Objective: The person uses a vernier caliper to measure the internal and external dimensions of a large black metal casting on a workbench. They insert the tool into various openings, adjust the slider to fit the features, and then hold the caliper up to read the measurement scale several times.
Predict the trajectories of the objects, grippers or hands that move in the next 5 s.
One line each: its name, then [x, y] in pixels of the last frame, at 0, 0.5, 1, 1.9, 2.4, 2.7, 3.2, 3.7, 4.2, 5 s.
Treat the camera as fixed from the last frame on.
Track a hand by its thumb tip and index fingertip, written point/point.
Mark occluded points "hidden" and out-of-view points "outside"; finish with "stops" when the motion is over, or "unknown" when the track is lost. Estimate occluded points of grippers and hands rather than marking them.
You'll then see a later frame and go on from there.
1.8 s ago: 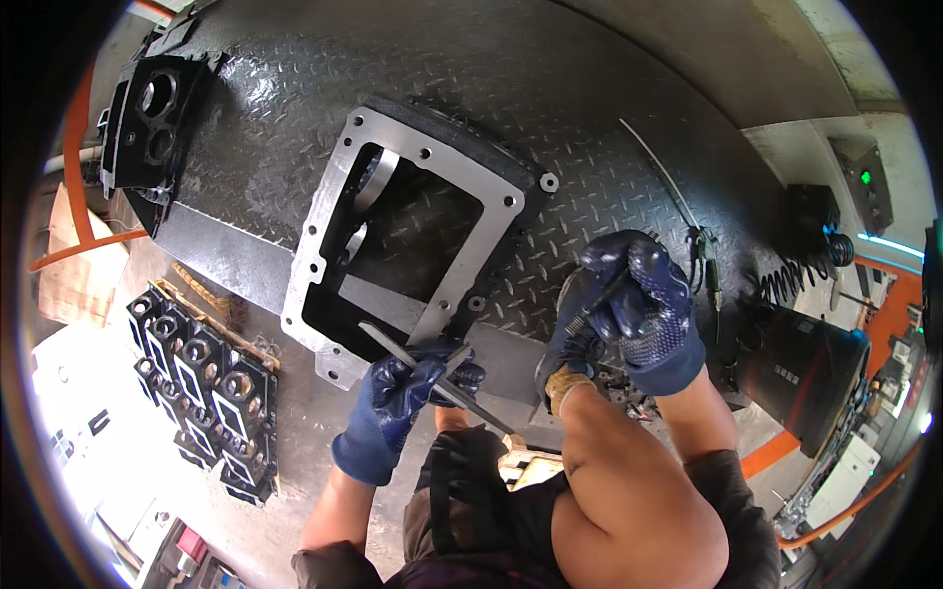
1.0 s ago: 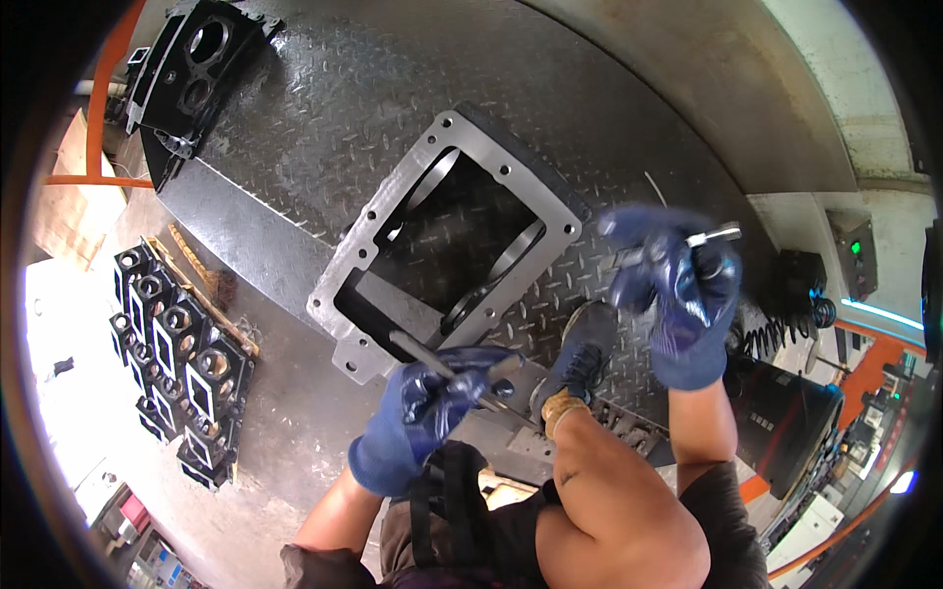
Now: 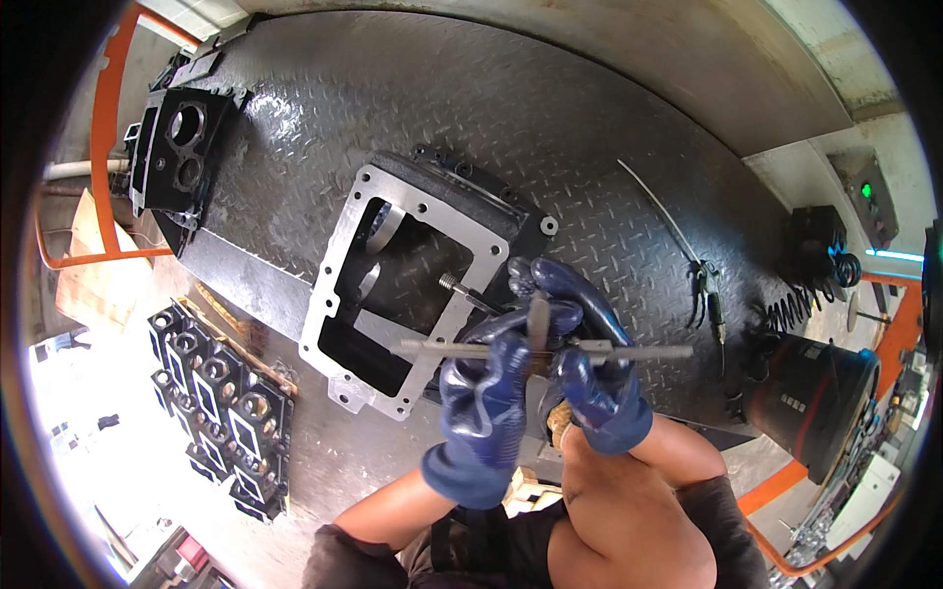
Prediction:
steel vernier depth caliper: [545, 352] [678, 263] [636, 218] [474, 204] [430, 180] [404, 218] [402, 244] [406, 240] [429, 243] [408, 263]
black plug gauge with silver ends: [471, 296] [409, 257] [500, 245] hidden hidden hidden hidden hidden hidden hidden
left hand: [543, 351]/[539, 322] [460, 327]/[473, 293] [484, 289]/[491, 245] [490, 238]/[486, 203] [495, 228]/[485, 203] [493, 221]/[488, 195] [493, 225]/[490, 209] [493, 233]/[490, 209] [488, 227]/[487, 214] [485, 233]/[488, 206]
right hand: [565, 361]/[554, 279] [695, 239]/[670, 218] [701, 193]/[651, 122] [456, 206]/[425, 200] [418, 167]/[414, 157] [380, 202]/[375, 192] [380, 215]/[378, 193] [388, 224]/[388, 199] [412, 221]/[414, 211] [392, 242]/[386, 226]

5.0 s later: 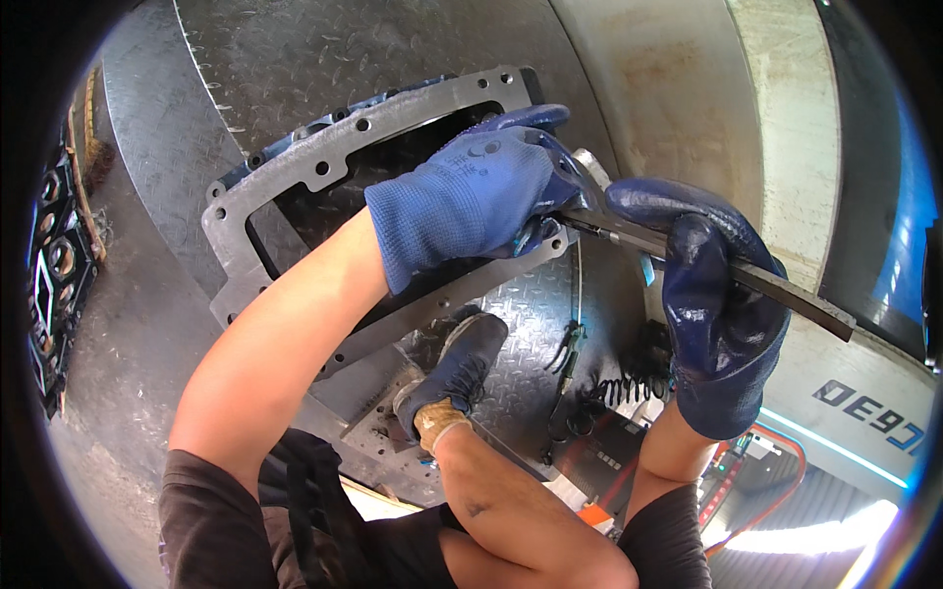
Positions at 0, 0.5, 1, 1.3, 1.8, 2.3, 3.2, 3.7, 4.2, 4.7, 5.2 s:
steel vernier depth caliper: [670, 250] [668, 243] [671, 245] [668, 243] [671, 242] [671, 238] [670, 245] [716, 256] [710, 301] [698, 340] [674, 327]
black plug gauge with silver ends: hidden hidden hidden hidden hidden hidden hidden [585, 245] [516, 228] [499, 215] [477, 207]
left hand: [543, 219]/[559, 199] [556, 230]/[579, 169] [573, 245]/[581, 179] [565, 234]/[582, 189] [564, 234]/[584, 188] [568, 232]/[582, 182] [567, 230]/[586, 183] [561, 242]/[591, 189] [552, 224]/[565, 203] [538, 227]/[550, 199] [521, 225]/[537, 199]
right hand: [680, 226]/[654, 194] [693, 221]/[649, 194] [691, 228]/[654, 199] [683, 229]/[666, 196] [705, 218]/[664, 192] [694, 210]/[662, 187] [672, 218]/[658, 189] [752, 241]/[735, 201] [745, 304]/[732, 272] [716, 350]/[716, 322] [695, 331]/[697, 312]

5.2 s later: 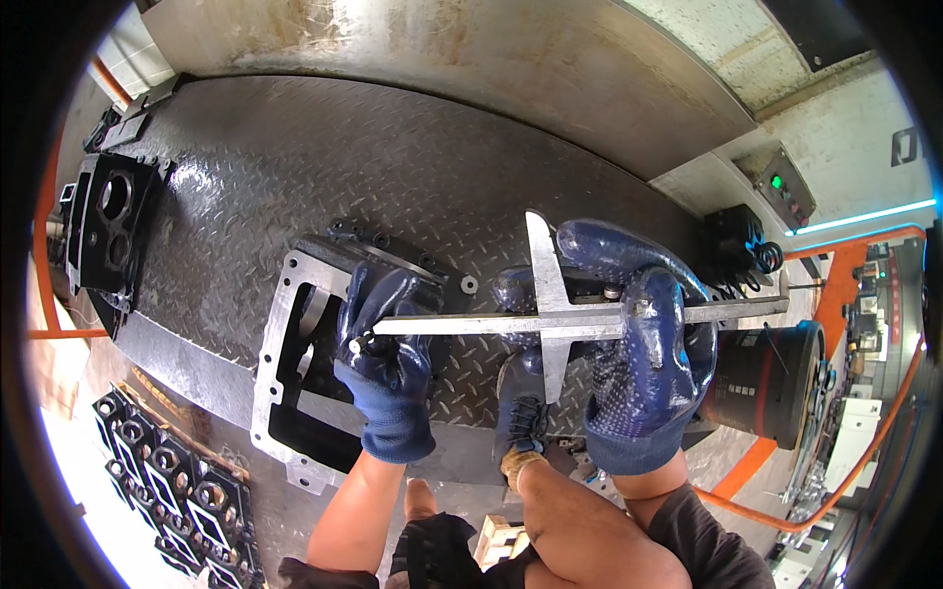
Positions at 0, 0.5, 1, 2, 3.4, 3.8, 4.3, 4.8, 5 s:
steel vernier depth caliper: [578, 321] [601, 320] [613, 319] stops
right hand: [613, 304]/[609, 274] [640, 305]/[634, 273] [645, 309]/[641, 275] [646, 307]/[643, 270] [641, 317]/[641, 278] [641, 321]/[641, 280] [637, 327]/[640, 284] stops

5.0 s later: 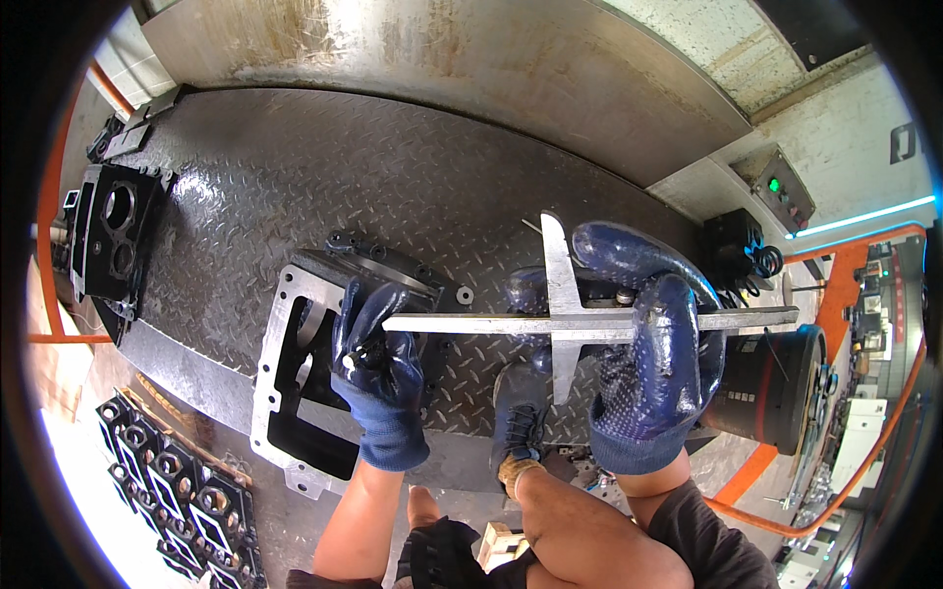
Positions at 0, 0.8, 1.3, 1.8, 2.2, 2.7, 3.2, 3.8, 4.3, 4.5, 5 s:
steel vernier depth caliper: [588, 325] [593, 325] [564, 367] [535, 397] [486, 434] [445, 424] [549, 439] [571, 418] [525, 423] [434, 408] [469, 484]
black plug gauge with silver ends: [358, 356] [359, 359] [329, 359] [424, 477] hidden hidden hidden hidden hidden hidden hidden
left hand: [399, 325]/[397, 303] [398, 329]/[396, 303] [370, 326]/[372, 293] [460, 454]/[476, 425] [476, 514]/[500, 511] [462, 486]/[454, 486] [514, 475]/[513, 468] [499, 380]/[497, 354] [515, 443]/[513, 435] [435, 458]/[430, 441] [470, 512]/[475, 506]
right hand: [607, 338]/[610, 293] [637, 330]/[604, 306] [599, 327]/[558, 326] [538, 370]/[510, 368] [466, 429]/[439, 415] [566, 430]/[548, 427] [563, 427]/[547, 419] [585, 414]/[574, 406] [679, 407]/[681, 408] [673, 422]/[679, 425] [681, 428]/[684, 420]

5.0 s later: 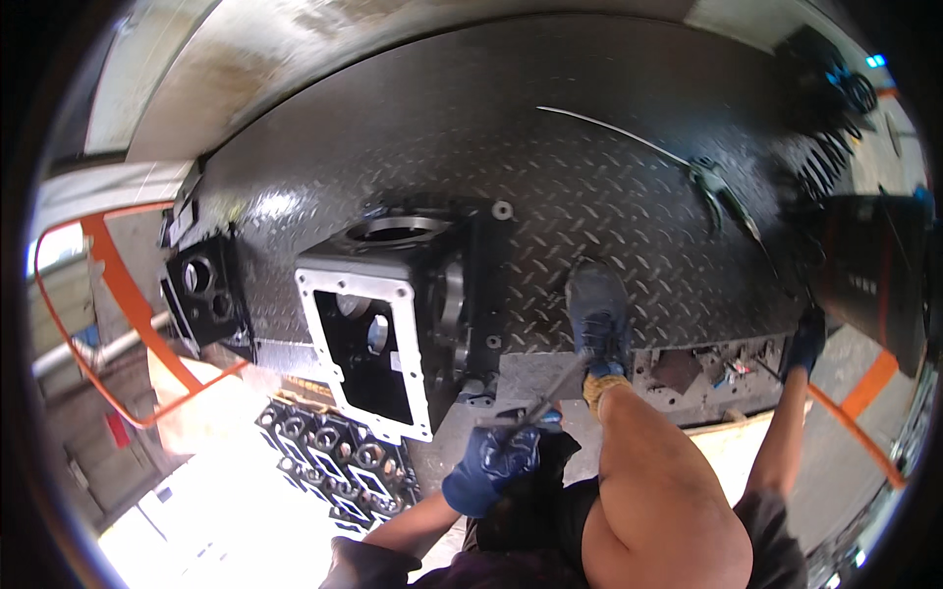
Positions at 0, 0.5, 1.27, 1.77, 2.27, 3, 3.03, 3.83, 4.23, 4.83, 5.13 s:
steel vernier depth caliper: [530, 415] [491, 454] [487, 455] [479, 437] [550, 403] [571, 323] [569, 320] [563, 322] [552, 322] [541, 330] [548, 329]
left hand: [529, 445]/[538, 439] [503, 473]/[512, 455] [499, 472]/[504, 481] [495, 454]/[513, 456] [535, 425]/[537, 403] [485, 337]/[490, 316] [488, 336]/[492, 315] [493, 352]/[493, 321] [499, 343]/[490, 319] [497, 341]/[498, 317] [504, 339]/[502, 310]
right hand: [805, 313]/[808, 302] [508, 358]/[511, 342] [478, 337]/[479, 321] [480, 325]/[483, 323] [574, 403]/[547, 378] [583, 339]/[573, 314] [580, 338]/[570, 312] [577, 328]/[566, 302] [562, 335]/[556, 312] [555, 340]/[547, 317] [564, 337]/[554, 304]

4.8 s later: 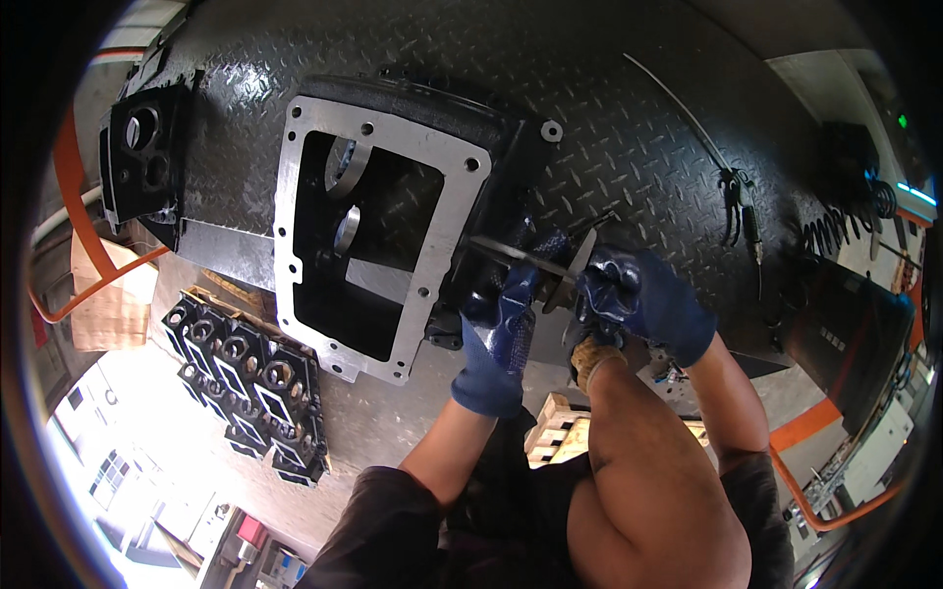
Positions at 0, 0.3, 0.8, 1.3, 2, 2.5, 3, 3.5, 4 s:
steel vernier depth caliper: [575, 275] [575, 276] [562, 278] [530, 263] [534, 258] [532, 257] [536, 256] [594, 297] [575, 363]
left hand: [522, 274]/[522, 244] [526, 272]/[529, 238] [541, 287]/[544, 246] [510, 279]/[497, 255] [492, 258]/[497, 239] [508, 267]/[495, 244] [487, 261]/[501, 244] [532, 335]/[535, 305] [521, 353]/[533, 348]
right hand: [590, 291]/[585, 263] [592, 290]/[589, 250] [573, 290]/[569, 283] [547, 268]/[541, 263] [542, 264]/[540, 256] [543, 269]/[546, 262] [538, 266]/[544, 261] [611, 314]/[608, 275] [617, 381]/[594, 328]

